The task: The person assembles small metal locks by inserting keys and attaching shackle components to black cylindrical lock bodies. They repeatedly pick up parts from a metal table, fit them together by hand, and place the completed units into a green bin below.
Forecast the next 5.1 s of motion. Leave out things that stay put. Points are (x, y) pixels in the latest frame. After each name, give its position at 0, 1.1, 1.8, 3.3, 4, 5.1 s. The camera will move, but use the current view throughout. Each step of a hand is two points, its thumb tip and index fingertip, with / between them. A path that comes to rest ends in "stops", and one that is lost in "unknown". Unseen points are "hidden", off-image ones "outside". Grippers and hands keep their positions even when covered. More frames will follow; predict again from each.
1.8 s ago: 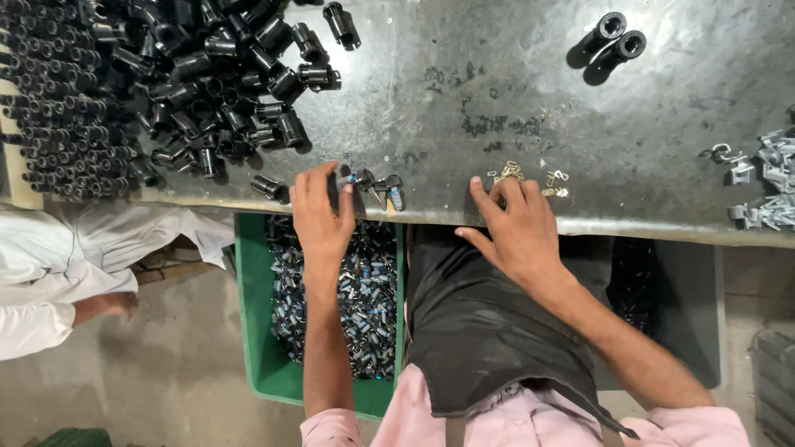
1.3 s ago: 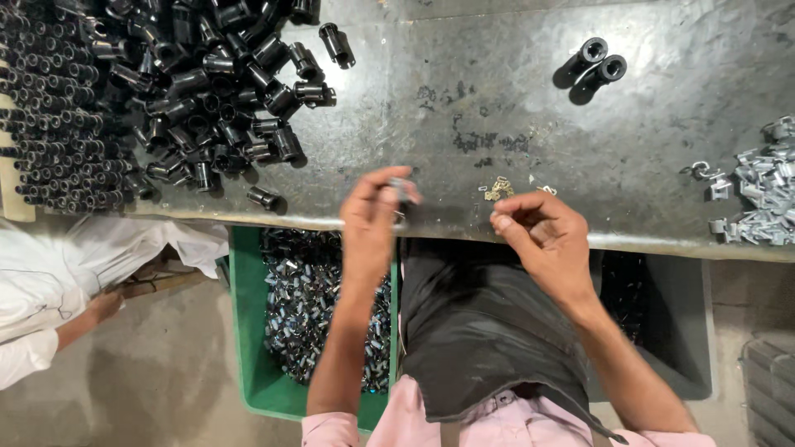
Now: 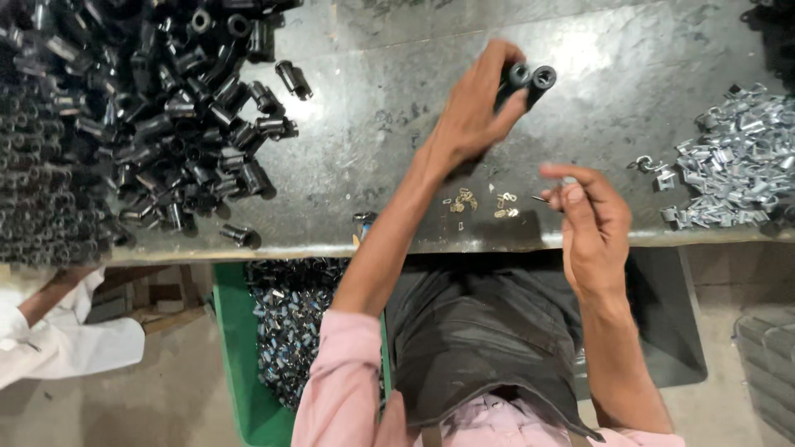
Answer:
lock cylinder with key: (562, 189) (509, 213) hidden hidden hidden hidden
lock cylinder with key: (363, 221) (363, 221) (362, 224) (415, 217) (463, 235) (590, 187)
black cylindrical lock body: (540, 81) (540, 81) (540, 81) (540, 81) (540, 81) (550, 94)
left hand: (522, 92)/(526, 53) (468, 203)/(478, 185) (378, 242)/(352, 231) (405, 213)/(419, 202) (444, 230)/(462, 222) (558, 107)/(553, 79)
right hand: (574, 188)/(555, 168) (484, 215)/(496, 203) (526, 262)/(522, 230) (484, 238)/(481, 206) (496, 233)/(498, 221) (609, 178)/(594, 167)

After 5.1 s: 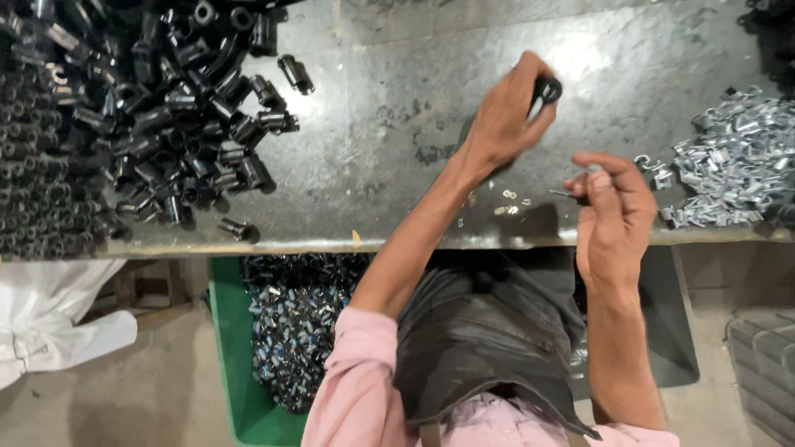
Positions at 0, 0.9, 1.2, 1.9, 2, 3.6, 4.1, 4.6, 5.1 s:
lock cylinder with key: (586, 183) (506, 223) (633, 317) hidden hidden hidden hidden hidden hidden
black cylindrical lock body: (547, 91) (603, 276) (624, 346) hidden hidden hidden hidden hidden hidden
heap of silver metal clips: (733, 161) (733, 161) (733, 161) (741, 131) (714, 142) (602, 162) (609, 171) (611, 177) (628, 170)
left hand: (554, 105)/(549, 77) (480, 202)/(493, 174) (419, 189)/(406, 156) (222, 171)/(175, 174) (229, 173)/(195, 173) (202, 39)/(167, 39) (173, 31)/(123, 20) outside (144, 172)/(91, 164)
right hand: (604, 173)/(590, 163) (499, 223)/(506, 201) (652, 286)/(629, 277) (643, 159)/(720, 137) (630, 157)/(695, 133) (578, 131)/(590, 135) (567, 134)/(582, 141) (568, 134)/(573, 118) (524, 128)/(531, 122)

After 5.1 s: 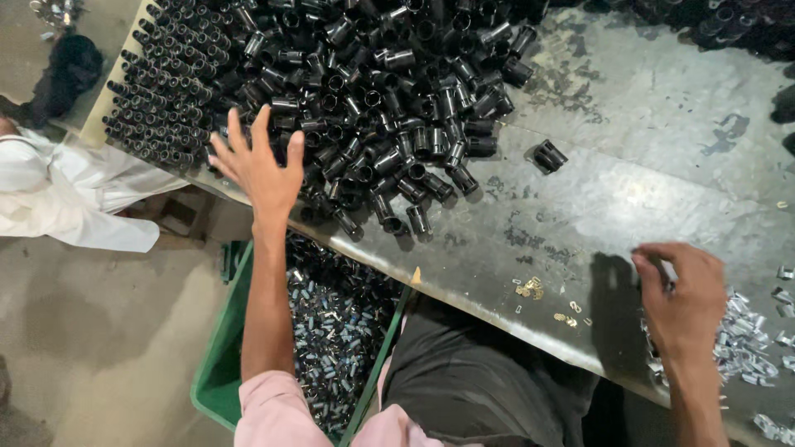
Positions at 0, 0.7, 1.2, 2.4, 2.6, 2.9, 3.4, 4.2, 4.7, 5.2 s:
black cylindrical lock body: (549, 155) (549, 155) (572, 293) (566, 236) stops
black cylindrical lock body: hidden hidden hidden hidden hidden (522, 189) (581, 308) (544, 281) (563, 297) (591, 276)
left hand: (300, 140)/(266, 115) (524, 165)/(549, 132) (576, 299)/(583, 275) (558, 264)/(563, 228) (493, 162)/(508, 144) (508, 197)/(506, 179) (563, 310)/(577, 287) (533, 286)/(540, 264) (545, 302)/(569, 278) (573, 290)/(591, 263)
right hand: (639, 258)/(647, 256) (582, 270)/(583, 255) (604, 308)/(611, 300) (675, 310)/(692, 311) (700, 320)/(703, 313) (709, 326)/(714, 312) (672, 313)/(677, 305) (549, 266)/(551, 244) (569, 302)/(573, 288) (626, 307)/(652, 297)

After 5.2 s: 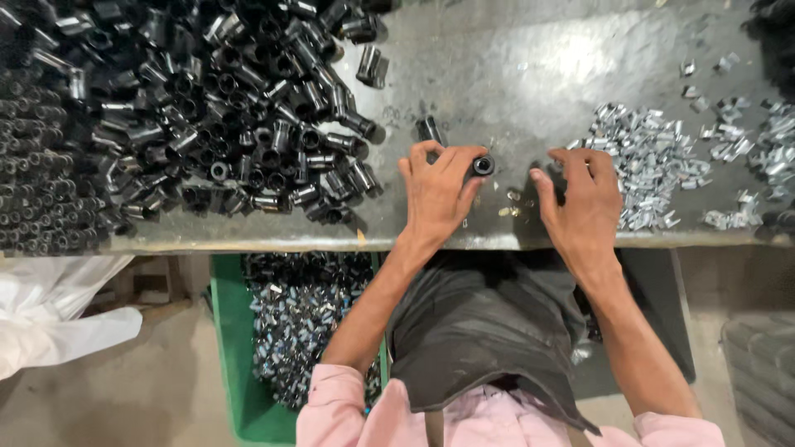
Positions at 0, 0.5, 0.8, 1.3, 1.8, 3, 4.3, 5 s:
black cylindrical lock body: (430, 129) (445, 160) (459, 170) stops
black cylindrical lock body: (368, 63) (368, 63) (368, 63) (457, 161) (487, 205) (431, 168) (426, 160) (426, 160)
black cylindrical lock body: hidden hidden (362, 131) (362, 131) (362, 131) (362, 131) (453, 211) (430, 205)
left hand: (483, 186)/(485, 153) (451, 167)/(444, 150) (437, 148)/(418, 107) (443, 179)/(453, 144) (472, 217)/(490, 186) (432, 186)/(436, 156) (457, 219)/(455, 186) (439, 211)/(427, 186)
right hand: (536, 179)/(552, 158) (548, 173)/(544, 162) (507, 186)/(503, 172) (515, 203)/(515, 192) (503, 210)/(500, 203) (544, 170)/(562, 154) (486, 216)/(488, 205) (503, 222)/(516, 190)

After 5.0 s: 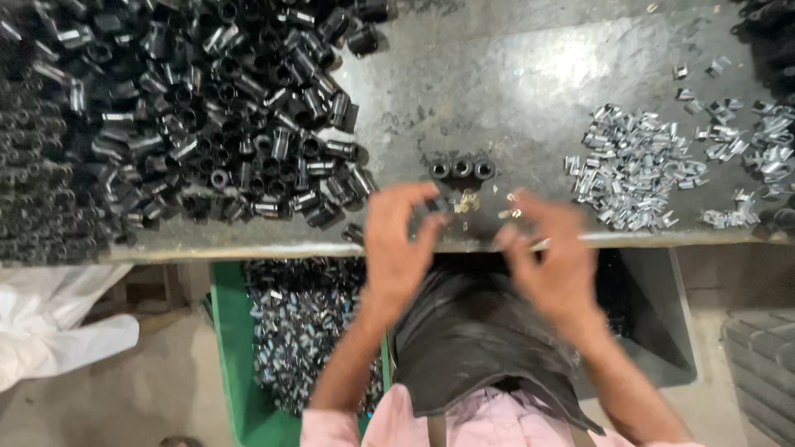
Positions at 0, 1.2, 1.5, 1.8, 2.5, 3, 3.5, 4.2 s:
black cylindrical lock body: (434, 206) hidden hidden (422, 176) stops
black cylindrical lock body: hidden (465, 191) (462, 213) (451, 247) (438, 187) stops
black cylindrical lock body: hidden hidden hidden hidden hidden (414, 208) (450, 223) (420, 155)
left hand: (441, 212)/(428, 187) (454, 201)/(471, 159) (455, 229)/(473, 192) (449, 264)/(468, 229) (387, 201)/(372, 177) (426, 221)/(421, 194) (441, 239)/(454, 204) (375, 146)/(376, 123)
right hand: (506, 222)/(518, 189) (491, 196)/(489, 179) (487, 222)/(477, 214) (469, 260)/(461, 242) (577, 171)/(583, 167) (497, 223)/(491, 211) (473, 236)/(459, 223) (580, 167)/(584, 162)

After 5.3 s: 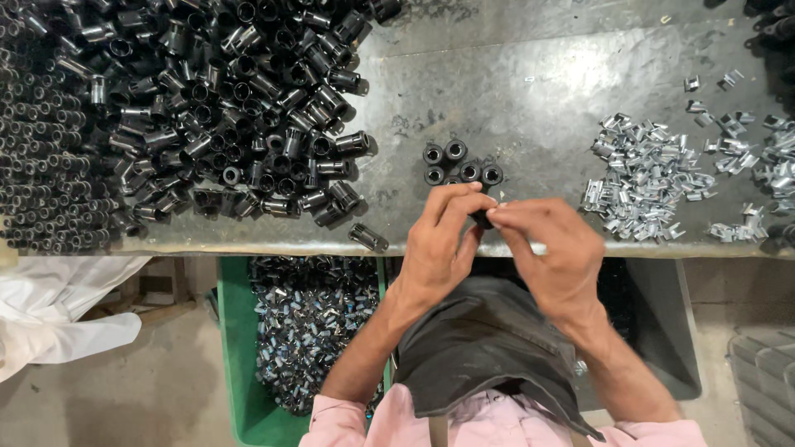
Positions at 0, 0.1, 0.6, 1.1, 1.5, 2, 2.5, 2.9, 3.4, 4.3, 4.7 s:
black cylindrical lock body: (435, 175) (435, 175) (435, 175) (435, 175) (435, 175) (435, 175) (435, 175) (435, 175) (435, 177) (475, 158) (475, 158)
black cylindrical lock body: (453, 188) (453, 188) (453, 188) (453, 188) hidden hidden hidden hidden (452, 190) (487, 177) (487, 177)
black cylindrical lock body: (432, 154) (432, 154) (432, 154) (432, 154) (432, 154) (432, 154) (432, 154) (432, 154) (434, 157) (470, 139) (470, 139)
black cylindrical lock body: (483, 217) (481, 220) (488, 149) (485, 159) stops
black cylindrical lock body: hidden hidden hidden (431, 172) (494, 201) (502, 197) (502, 206) (487, 225) (515, 158) (525, 153) (525, 153)
black cylindrical lock body: hidden hidden hidden hidden hidden hidden hidden hidden hidden (330, 46) (452, 151)
left hand: (470, 227)/(484, 197) (471, 231)/(484, 200) (373, 159)/(371, 132) (438, 192)/(436, 155) (497, 215)/(497, 179) (505, 211)/(503, 179) (493, 223)/(507, 182) (490, 230)/(489, 201) (443, 204)/(428, 116) (353, 84)/(366, 58) (445, 172)/(451, 137)
right hand: (503, 222)/(501, 209) (498, 229)/(493, 215) (483, 156)/(484, 129) (594, 166)/(609, 157) (600, 159)/(605, 152) (584, 127)/(595, 127) (526, 206)/(526, 190) (493, 246)/(505, 214) (512, 188)/(518, 134) (611, 110)/(630, 92) (575, 132)/(570, 121)

